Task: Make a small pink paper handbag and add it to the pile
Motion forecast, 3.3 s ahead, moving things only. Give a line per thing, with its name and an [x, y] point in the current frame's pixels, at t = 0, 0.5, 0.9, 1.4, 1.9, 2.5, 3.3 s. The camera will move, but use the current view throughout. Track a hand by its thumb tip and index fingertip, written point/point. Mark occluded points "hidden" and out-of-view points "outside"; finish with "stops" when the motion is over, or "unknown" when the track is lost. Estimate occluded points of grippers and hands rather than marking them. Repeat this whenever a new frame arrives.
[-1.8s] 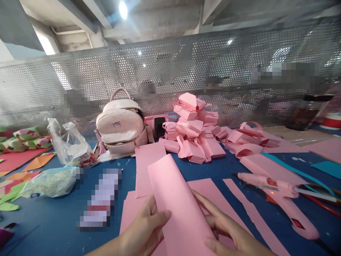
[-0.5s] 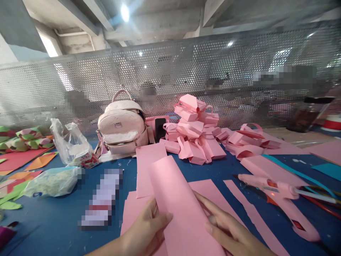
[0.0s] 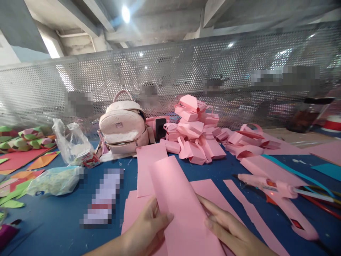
folded pink paper sheet: [184, 213] [186, 216] [189, 213] [186, 222] [182, 248] [194, 227] [193, 229]
left hand: [177, 214]/[179, 199] [180, 218]/[185, 202] [178, 206]/[189, 217] [183, 205]/[183, 201] [183, 223]/[203, 225] [146, 217]/[158, 203] [168, 251]/[178, 229]
right hand: [202, 214]/[191, 192] [204, 214]/[193, 197] [207, 205]/[196, 190] [212, 206]/[202, 176] [210, 216]/[197, 190] [252, 214]/[262, 232] outside/[178, 216]

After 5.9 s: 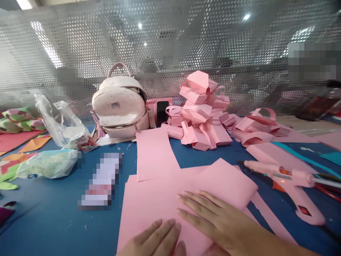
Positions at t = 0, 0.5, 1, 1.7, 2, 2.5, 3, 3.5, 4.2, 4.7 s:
folded pink paper sheet: [196, 210] [207, 222] [227, 244] [192, 219] [189, 217] [193, 212] [198, 227] [195, 238] stops
right hand: [203, 249]/[179, 210] [207, 233]/[181, 216] outside [219, 189]/[211, 159] [213, 186]/[195, 167] [202, 202]/[191, 172] [205, 223]/[184, 185] [204, 246]/[178, 188] [198, 209]/[181, 183] [196, 207]/[180, 183]

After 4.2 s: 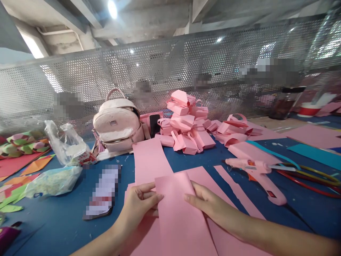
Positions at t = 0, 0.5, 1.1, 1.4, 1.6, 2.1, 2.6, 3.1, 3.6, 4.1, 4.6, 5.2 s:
folded pink paper sheet: [181, 224] [181, 224] [181, 223] [181, 223] [181, 223] [177, 218] [178, 218] [178, 219] [180, 220] [181, 220] [181, 220] [180, 228]
left hand: [167, 193]/[166, 190] [167, 192]/[166, 189] [167, 194]/[164, 194] [167, 195]/[164, 196] [168, 194]/[165, 193] [164, 190]/[156, 196] [162, 190]/[155, 196] [161, 191]/[155, 198] [161, 192]/[153, 202] [164, 195]/[153, 207] [163, 196]/[155, 207] [164, 196]/[151, 206]
right hand: [182, 197]/[171, 182] [181, 197]/[170, 182] [182, 193]/[170, 182] [181, 194]/[170, 181] [180, 196]/[170, 183] [181, 189]/[183, 192] [182, 190]/[182, 190] [180, 190]/[196, 198] [182, 188]/[195, 195] [183, 185]/[194, 194] [182, 183]/[190, 189] [185, 177]/[191, 186]

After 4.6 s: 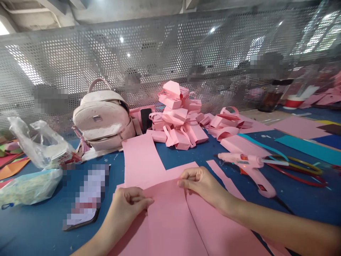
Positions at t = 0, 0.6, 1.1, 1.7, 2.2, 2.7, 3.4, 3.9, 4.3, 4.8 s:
folded pink paper sheet: [172, 223] [172, 232] [170, 225] [166, 212] [165, 207] [161, 202] [156, 202] [153, 198] [148, 193] [150, 188]
left hand: [154, 197]/[145, 210] [154, 198]/[141, 210] [149, 189]/[142, 197] [145, 184]/[138, 192] [141, 179]/[132, 187] [131, 169]/[122, 177] [123, 163]/[115, 171] [117, 158]/[109, 165] [111, 154]/[102, 160] [111, 157]/[103, 162]
right hand: [174, 184]/[183, 188] [178, 177]/[183, 185] [173, 191]/[191, 208] [174, 200]/[202, 215] [174, 195]/[204, 214] [174, 194]/[202, 212] [175, 203]/[201, 214] [178, 205]/[197, 210] [178, 204]/[196, 209] [177, 184]/[183, 195]

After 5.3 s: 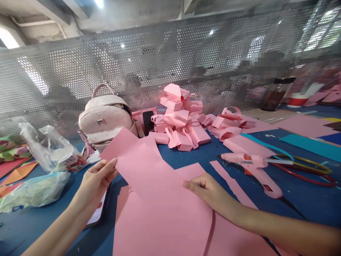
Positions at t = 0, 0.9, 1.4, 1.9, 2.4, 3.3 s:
folded pink paper sheet: [155, 186] [144, 173] [179, 191] [192, 236] [187, 219] [191, 225]
left hand: [117, 161]/[110, 164] [108, 155]/[100, 157] [129, 187]/[122, 191] unknown
right hand: [181, 180]/[204, 187] [182, 177]/[205, 189] [195, 169]/[197, 179] [203, 193]/[207, 204] [188, 187]/[189, 195] [229, 187]/[209, 174]

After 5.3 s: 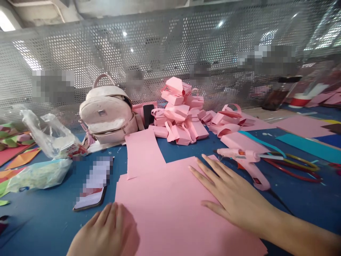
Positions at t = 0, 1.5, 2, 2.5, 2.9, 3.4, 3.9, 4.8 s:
folded pink paper sheet: [178, 210] [167, 184] [174, 192] [178, 203] [178, 199] [177, 196] [176, 199] [159, 174]
right hand: [200, 198]/[191, 170] [179, 178]/[186, 187] unknown

